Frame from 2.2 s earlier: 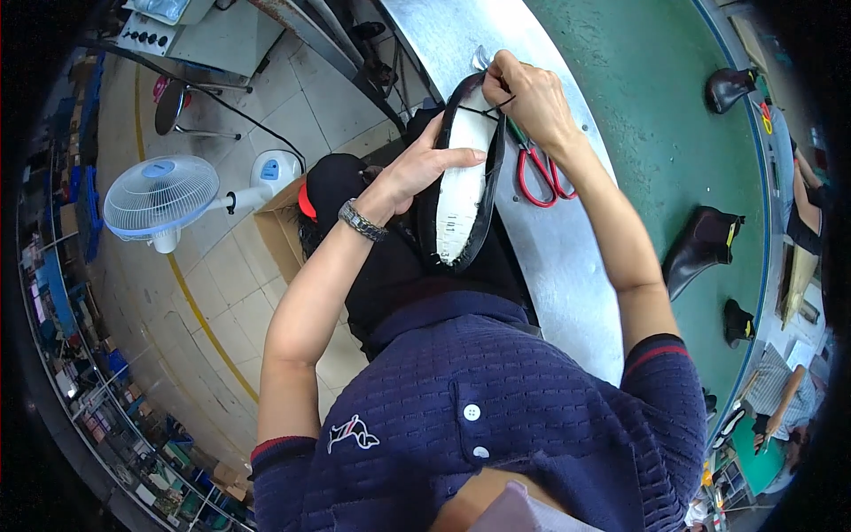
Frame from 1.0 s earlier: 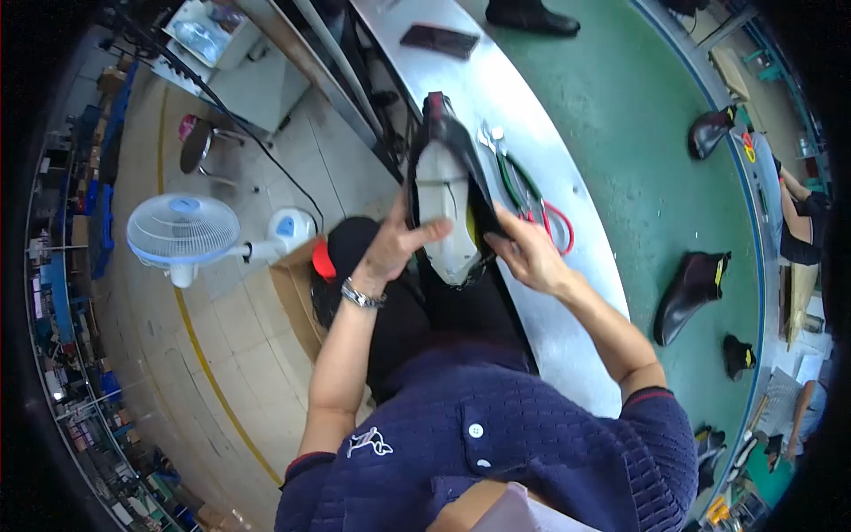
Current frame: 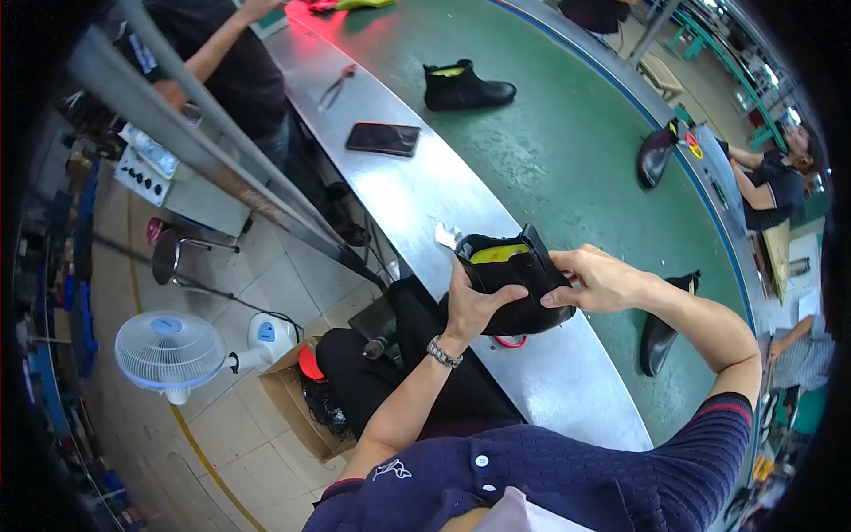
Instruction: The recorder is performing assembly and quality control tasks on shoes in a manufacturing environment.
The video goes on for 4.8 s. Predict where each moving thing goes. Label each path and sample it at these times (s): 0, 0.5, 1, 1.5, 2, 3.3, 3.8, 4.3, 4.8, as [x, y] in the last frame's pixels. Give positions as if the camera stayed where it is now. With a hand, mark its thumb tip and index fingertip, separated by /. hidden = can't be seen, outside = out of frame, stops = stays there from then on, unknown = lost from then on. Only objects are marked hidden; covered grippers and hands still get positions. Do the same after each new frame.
black ankle boot with white insole: [516, 282] [495, 302] [400, 407] [401, 407] [404, 417] [409, 425] [403, 422] [412, 426] [405, 416]
green-handled lasting pliers: [448, 239] [448, 239] [448, 239] [466, 249] [455, 422] [444, 449] [440, 455] [448, 452] [445, 449]
left hand: [526, 288]/[495, 245] [489, 301]/[477, 260] [384, 399]/[371, 357] [394, 388]/[386, 378] [402, 397]/[390, 391] [398, 399]/[394, 400] [384, 398]/[388, 396] [397, 400]/[395, 398] [387, 390]/[390, 395]
right hand: [547, 303]/[548, 282] [520, 348]/[518, 281] [440, 439]/[410, 406] [458, 259]/[468, 230] [460, 412]/[465, 413] [441, 451]/[471, 451] [431, 437]/[476, 449] [440, 444]/[488, 446] [435, 443]/[472, 443]

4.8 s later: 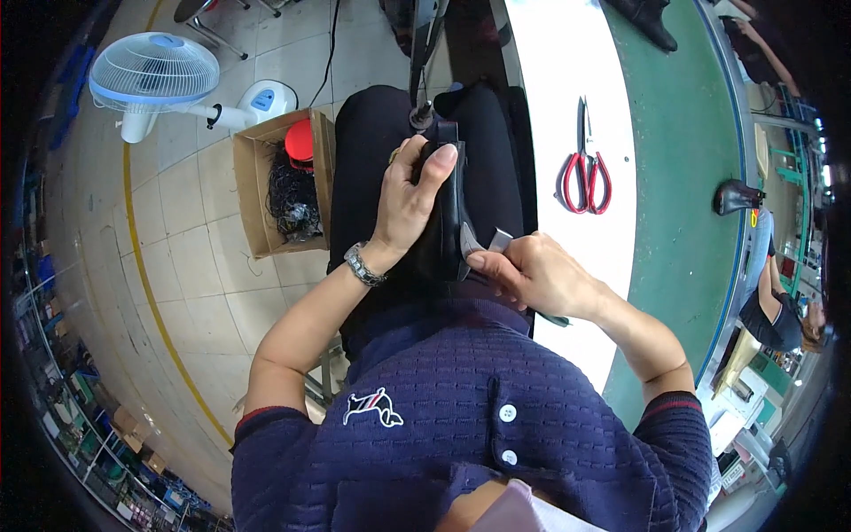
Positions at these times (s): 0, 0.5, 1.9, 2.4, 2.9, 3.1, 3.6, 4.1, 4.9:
black ankle boot with white insole: [443, 206] [454, 221] [430, 171] [401, 192] [441, 179] [438, 173] [439, 176] [444, 179] [448, 180]
green-handled lasting pliers: [509, 269] [523, 272] [555, 245] [572, 225] [521, 149] [486, 126] [498, 126] [523, 12] [492, 50]
left hand: [451, 153]/[433, 171] [464, 168]/[443, 179] [441, 260]/[394, 134] [407, 151]/[410, 153] [430, 133]/[410, 106] [428, 110]/[416, 80] [426, 92]/[427, 87] [434, 98]/[431, 88] [433, 103]/[435, 85]
right hand: [472, 261]/[501, 289] [480, 250]/[525, 299] [517, 222]/[501, 246] [554, 245]/[560, 204] [529, 187]/[517, 138] [501, 161]/[492, 119] [506, 170]/[495, 116] [541, 93]/[526, 14] [497, 131]/[485, 51]

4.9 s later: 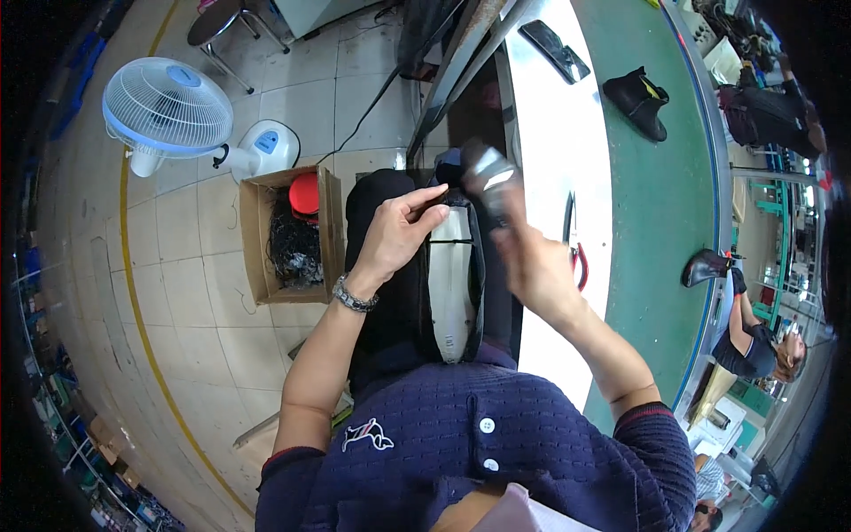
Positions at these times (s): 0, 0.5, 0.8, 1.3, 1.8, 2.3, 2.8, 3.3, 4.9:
green-handled lasting pliers: [500, 199] [483, 225] [477, 224] [553, 189] [546, 199] [546, 199] [546, 199] [546, 199] [508, 309]
red-handled scissors: [573, 250] [573, 250] [573, 250] [573, 250] [568, 270] [511, 333] [509, 319] [576, 253] [562, 253]
left hand: [442, 212]/[443, 189] [435, 208]/[436, 188] [435, 213]/[440, 193] [432, 214]/[423, 191] [437, 291]/[416, 259] [439, 295]/[415, 261] [446, 288]/[413, 237] [438, 246]/[430, 241] [447, 302]/[414, 302]
right hand: [494, 245]/[491, 181] [497, 242]/[472, 186] [489, 242]/[469, 186] [536, 208]/[557, 184] [553, 291]/[562, 281] [530, 351]/[485, 355] [489, 334]/[498, 357] [560, 265]/[579, 257] [516, 328]/[503, 271]

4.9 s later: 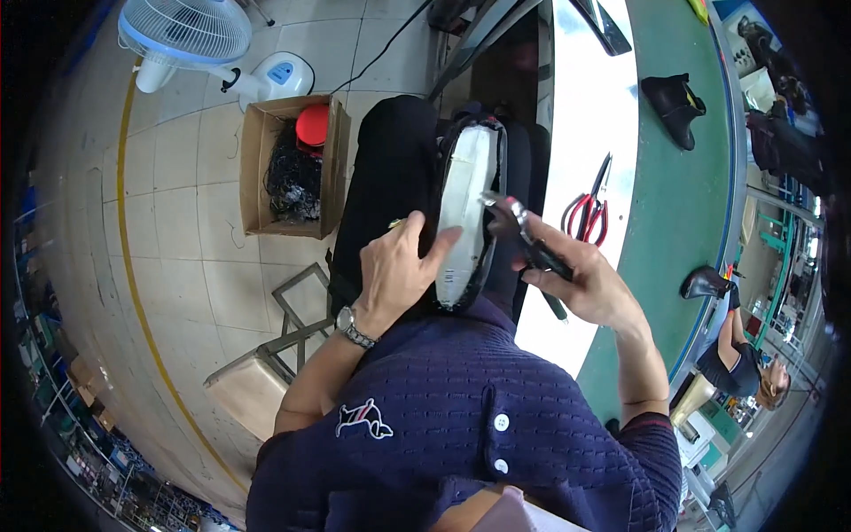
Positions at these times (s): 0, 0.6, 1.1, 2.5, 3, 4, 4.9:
green-handled lasting pliers: [532, 249] [478, 250] [487, 255] [465, 210] [468, 211] [460, 246] [492, 286]
left hand: [462, 234]/[423, 231] [439, 245]/[431, 211] [455, 190]/[464, 168] [455, 232]/[452, 182] [417, 211]/[443, 199] [416, 250]/[420, 213] [474, 317]/[465, 286]
right hand: [534, 273]/[529, 209] [502, 277]/[467, 223] [503, 281]/[474, 226] [491, 228]/[451, 179] [487, 237]/[458, 184] [485, 266]/[440, 217] [513, 298]/[486, 251]

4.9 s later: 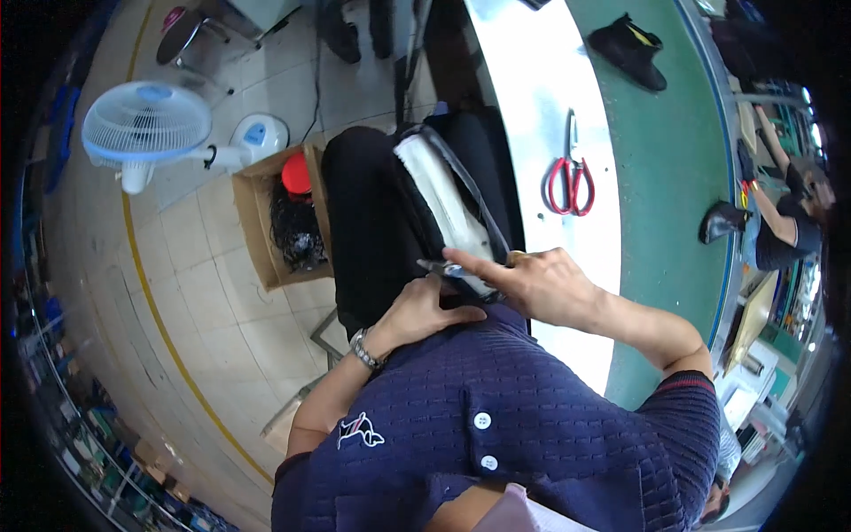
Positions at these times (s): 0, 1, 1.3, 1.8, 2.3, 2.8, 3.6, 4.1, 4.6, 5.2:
black ankle boot with white insole: [449, 213] [485, 140] [487, 143] [485, 140] [479, 135] [481, 134] stops
green-handled lasting pliers: [472, 279] [561, 168] [536, 170] [542, 160] [549, 129] [548, 130] [540, 118] [532, 138] [527, 178] [515, 135]
left hand: [473, 314]/[459, 285] [494, 175]/[494, 95] [493, 177]/[499, 112] [493, 172]/[500, 121] [495, 165]/[496, 117] [497, 161]/[496, 116] [497, 151]/[494, 123] [490, 151]/[485, 109] [465, 143]/[471, 96] [462, 155]/[467, 117]
right hand: [503, 285]/[456, 247] [544, 177]/[533, 130] [530, 189]/[535, 137] [556, 182]/[542, 132] [546, 147]/[548, 94] [542, 142]/[549, 97] [534, 146]/[543, 93] [531, 164]/[531, 114] [514, 185]/[501, 152] [522, 153]/[516, 91]

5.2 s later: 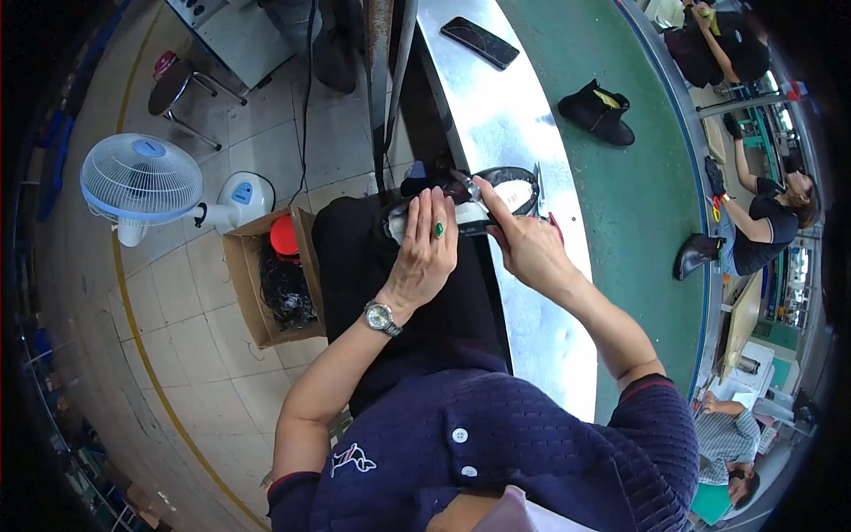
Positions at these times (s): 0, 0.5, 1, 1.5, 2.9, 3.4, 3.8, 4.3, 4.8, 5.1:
black ankle boot with white insole: [461, 207] [457, 206] [457, 204] [460, 210] [413, 312] [424, 337] [423, 331] [424, 333] [422, 334] [417, 320]
green-handled lasting pliers: [489, 213] [488, 197] [459, 212] [445, 219] [475, 354] [476, 367] [476, 359] [478, 368] [479, 370] [469, 353]
left hand: [442, 232]/[445, 198] [444, 235]/[444, 204] [414, 230]/[413, 196] [422, 249]/[383, 174] [407, 321]/[390, 261] [438, 318]/[421, 300] [437, 306]/[421, 296] [437, 307]/[422, 299] [436, 310]/[420, 300] [426, 288]/[414, 289]
right hand: [496, 228]/[488, 172] [485, 229]/[480, 171] [469, 235]/[459, 175] [451, 244]/[450, 182] [458, 344]/[463, 365] [458, 382]/[492, 391] [459, 371]/[485, 375] [452, 366]/[488, 387] [449, 376]/[487, 389] [441, 362]/[475, 378]

